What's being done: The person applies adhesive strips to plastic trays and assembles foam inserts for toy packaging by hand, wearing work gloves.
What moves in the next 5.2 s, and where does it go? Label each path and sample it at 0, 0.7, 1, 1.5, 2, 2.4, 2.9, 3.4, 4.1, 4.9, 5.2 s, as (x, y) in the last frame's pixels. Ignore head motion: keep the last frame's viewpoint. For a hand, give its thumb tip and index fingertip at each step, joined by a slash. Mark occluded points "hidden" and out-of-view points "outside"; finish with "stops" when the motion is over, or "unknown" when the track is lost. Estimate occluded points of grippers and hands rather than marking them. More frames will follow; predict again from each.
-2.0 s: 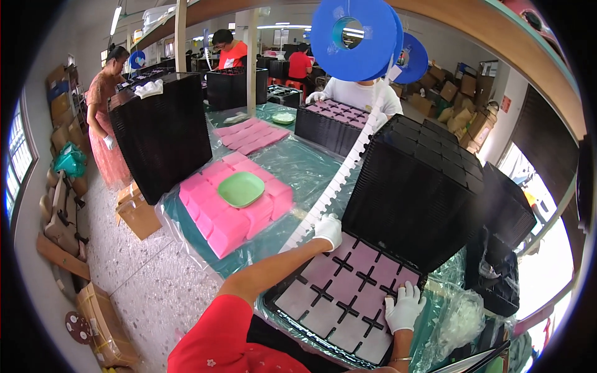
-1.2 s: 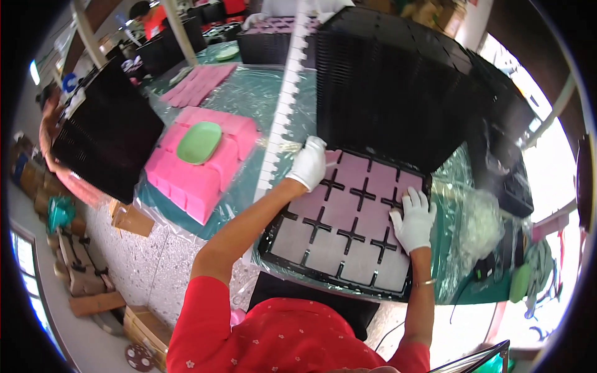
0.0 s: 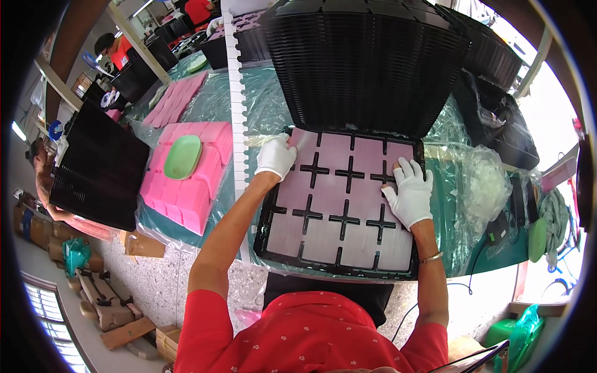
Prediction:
left hand: (292, 148)/(287, 140) (292, 147)/(288, 144) (292, 150)/(289, 144) (327, 182)/(305, 159) (325, 175)/(295, 150) (303, 195)/(280, 165) (323, 186)/(303, 156) (306, 187)/(287, 162) (285, 279)/(282, 243) (300, 268)/(290, 229) (297, 267)/(283, 229)
right hand: (385, 188)/(398, 167) (385, 189)/(398, 167) (386, 190)/(398, 169) (387, 188)/(398, 171) (385, 190)/(398, 172) (389, 190)/(401, 171) (389, 190)/(402, 171) (401, 194)/(412, 174) (394, 281)/(410, 264) (373, 278)/(390, 251) (387, 268)/(404, 244)

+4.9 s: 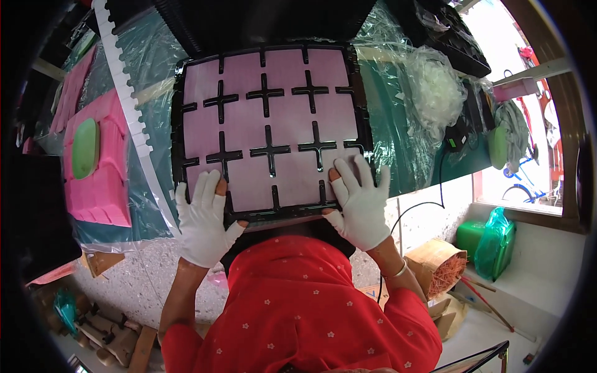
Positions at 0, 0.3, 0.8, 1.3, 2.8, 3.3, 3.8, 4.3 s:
black plastic tray: (269, 131) (269, 131) (269, 131) (269, 125) outside outside outside outside
long white strip of adhesive tabs: (123, 89) (123, 89) (123, 89) (123, 89) (123, 89) (68, 49) outside (132, 12)
left hand: (241, 222)/(214, 182) (236, 224)/(205, 186) (216, 172)/(187, 151) (183, 147)/(174, 148) (85, 106)/(87, 89) (111, 120)/(111, 100) (180, 194)/(162, 175) (192, 191)/(174, 172)
right hand: (327, 210)/(338, 175) (340, 195)/(353, 163) (344, 144)/(356, 121) (368, 129)/(374, 121) (416, 23)/(417, 16) outside outside outside

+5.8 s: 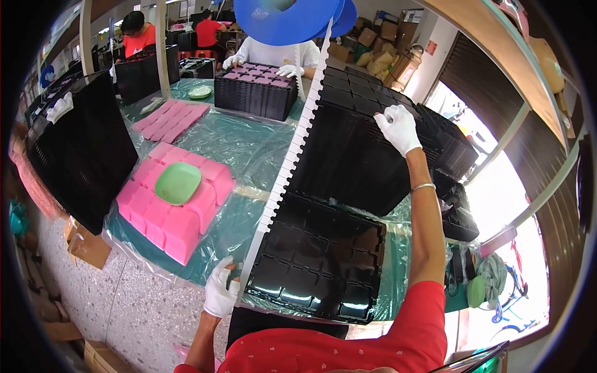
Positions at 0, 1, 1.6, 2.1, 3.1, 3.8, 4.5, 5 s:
long white strip of adhesive tabs: (292, 159) (292, 159) (292, 159) (292, 159) (311, 192) (289, 173) (302, 187) (312, 189)
left hand: (236, 280)/(232, 264) (223, 281)/(222, 266) (233, 281)/(231, 264) (257, 259)/(251, 239) (301, 240)/(303, 235) (288, 249)/(290, 248) (296, 245)/(301, 246) (304, 245)/(306, 246)
right hand: (376, 115)/(388, 125) (365, 119)/(373, 125) (347, 262)/(351, 256) (349, 270)/(356, 260) (303, 254)/(306, 251) (370, 236)/(374, 236) (356, 245)/(360, 240) (311, 257)/(314, 254)

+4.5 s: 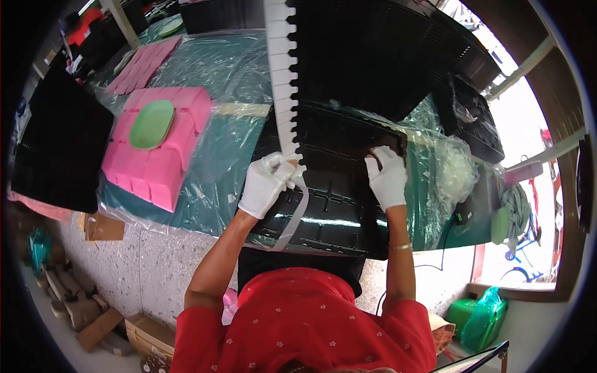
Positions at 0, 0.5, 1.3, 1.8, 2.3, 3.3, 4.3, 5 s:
long white strip of adhesive tabs: (283, 89) (297, 88) (234, 90) (249, 84) (254, 78) (206, 67) (227, 79) (238, 78)
left hand: (290, 163)/(297, 164) (300, 163)/(304, 164) (235, 180)/(237, 182) (242, 168)/(248, 172) (249, 155)/(256, 158) (230, 157)/(235, 158) (237, 164)/(242, 167) (248, 165)/(252, 165)
right hand: (368, 157)/(372, 151) (310, 177)/(314, 174) (296, 117)/(301, 116) (301, 121)/(300, 116) (293, 130)/(292, 126) (322, 123)/(324, 123) (287, 118)/(288, 116) (292, 122)/(288, 117)

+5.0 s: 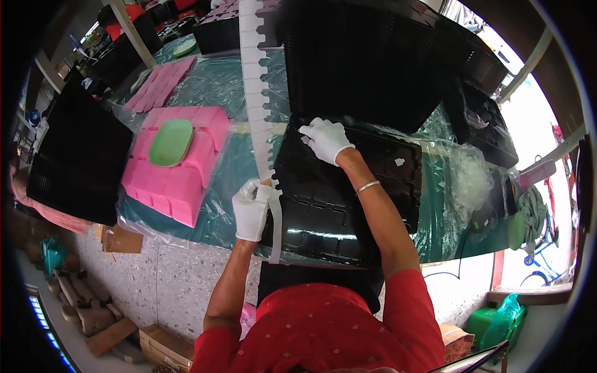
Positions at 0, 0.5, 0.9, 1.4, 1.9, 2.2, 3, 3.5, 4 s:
long white strip of adhesive tabs: (256, 98) (256, 101) (269, 90) (256, 72) (290, 89) (279, 91) (289, 66) (295, 67) (295, 86)
left hand: (268, 181)/(272, 182) (261, 182)/(266, 181) (267, 178)/(271, 179) (272, 166)/(278, 166) (291, 156)/(294, 151) (289, 174)/(298, 162) (298, 127)/(295, 127) (301, 136)/(292, 128) (309, 143)/(290, 126)
right hand: (309, 139)/(305, 134) (308, 139)/(309, 138) (315, 140)/(315, 139) (483, 169)/(483, 166) (297, 211)/(292, 189) (318, 198)/(322, 172) (321, 148)/(311, 135) (323, 148)/(315, 147) (323, 153)/(317, 153)

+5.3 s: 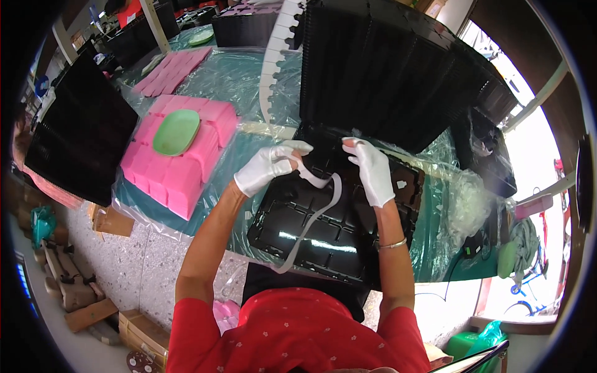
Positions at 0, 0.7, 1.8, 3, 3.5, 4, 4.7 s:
long white strip of adhesive tabs: (274, 61) (303, 125) (284, 138) (291, 155) (325, 155) (311, 147) (313, 139)
small white adhesive tab: hidden hidden (307, 235) hidden (275, 224) stops
small white adhesive tab: hidden hidden hidden hidden hidden (357, 259) (382, 259)
left hand: (297, 165)/(301, 165) (289, 210)/(303, 191) (276, 210)/(278, 210) (293, 224)/(298, 223) (326, 231)/(331, 228) (308, 215)/(311, 214) (282, 176)/(274, 152)
right hand: (355, 145)/(343, 146) (308, 219)/(308, 210) (310, 242)/(313, 241) (307, 234)/(309, 227) (332, 241)/(338, 238) (365, 266)/(370, 267) (386, 258)/(393, 260)

